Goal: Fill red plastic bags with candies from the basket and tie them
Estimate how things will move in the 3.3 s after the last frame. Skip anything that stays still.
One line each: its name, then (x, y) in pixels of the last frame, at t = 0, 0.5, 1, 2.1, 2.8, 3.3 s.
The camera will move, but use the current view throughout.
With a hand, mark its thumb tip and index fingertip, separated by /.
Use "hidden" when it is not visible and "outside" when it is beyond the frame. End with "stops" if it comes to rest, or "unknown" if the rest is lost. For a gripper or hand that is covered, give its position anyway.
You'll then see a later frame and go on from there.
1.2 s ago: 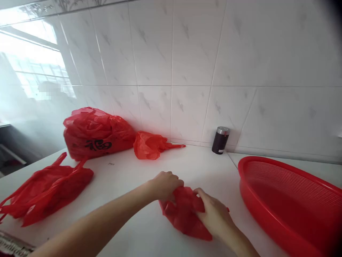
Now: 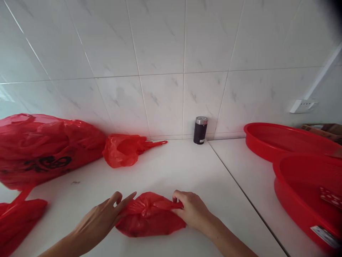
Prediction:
small red plastic bag: (151, 216) (161, 218) outside hidden hidden hidden
small red plastic bag: hidden hidden hidden (191, 167) (197, 172) (185, 170)
left hand: (121, 209)/(135, 194) (141, 225)/(151, 211) (52, 209)/(63, 199) (168, 176)/(167, 175) (188, 172)/(187, 173) (157, 174)/(158, 172)
right hand: (175, 209)/(175, 206) (172, 208)/(176, 212) (172, 201)/(175, 210) (207, 163)/(203, 164) (204, 170)/(202, 173) (223, 160)/(220, 164)

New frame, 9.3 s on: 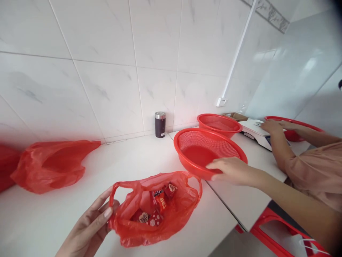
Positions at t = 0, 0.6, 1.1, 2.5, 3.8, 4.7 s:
small red plastic bag: (156, 209) (147, 200) (140, 194) (101, 228) (117, 215) (139, 192)
left hand: (111, 208)/(114, 191) (87, 185)/(89, 178) (74, 165)/(78, 168) (103, 163)/(108, 180) (81, 219)/(97, 216) (119, 184)/(121, 192)
right hand: (209, 171)/(203, 165) (192, 147)/(192, 145) (181, 128)/(180, 119) (99, 202)/(107, 192) (149, 163)/(148, 175) (149, 168)/(150, 175)

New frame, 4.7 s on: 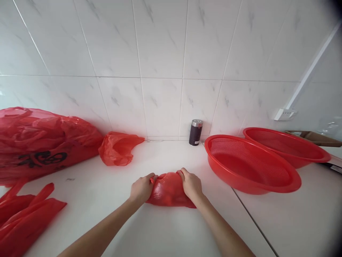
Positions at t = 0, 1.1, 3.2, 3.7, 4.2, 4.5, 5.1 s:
small red plastic bag: (169, 191) (167, 201) hidden (83, 208) stops
small red plastic bag: (118, 148) (118, 148) (118, 148) (120, 149) (137, 150) (165, 185) (173, 180)
left hand: (155, 176)/(155, 184) (143, 186)/(140, 183) unknown
right hand: (181, 172)/(181, 178) (188, 173)/(186, 173) unknown

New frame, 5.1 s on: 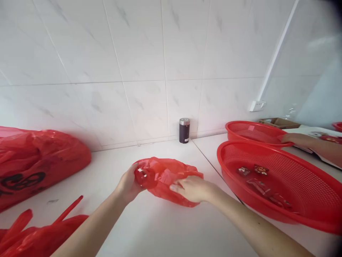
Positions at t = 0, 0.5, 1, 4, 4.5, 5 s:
small red plastic bag: (167, 180) (174, 186) (175, 204) hidden (175, 231) (181, 214)
handful of red wrapped candies: hidden hidden hidden (200, 174) (190, 218) (195, 220)
left hand: (143, 165)/(146, 165) (146, 190)/(153, 186) (153, 183)/(159, 176) unknown
right hand: (173, 185)/(179, 192) (208, 189)/(194, 182) (256, 200)/(247, 186) (196, 181)/(191, 172) (243, 249)/(245, 242) (246, 227)/(254, 229)

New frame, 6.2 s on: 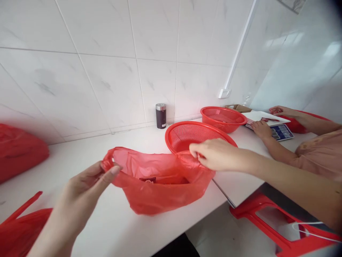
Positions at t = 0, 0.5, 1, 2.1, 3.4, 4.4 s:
small red plastic bag: (159, 182) (135, 171) (126, 182) (130, 190) (132, 182) (127, 179)
left hand: (120, 168)/(119, 166) (78, 121)/(88, 119) (129, 132)/(136, 144) (121, 156)/(130, 151) (119, 164)/(117, 171) (110, 168)/(106, 172)
right hand: (203, 155)/(199, 158) (175, 109)/(174, 102) (101, 124)/(97, 116) (128, 156)/(124, 160) (152, 170)/(151, 171) (152, 167)/(154, 170)

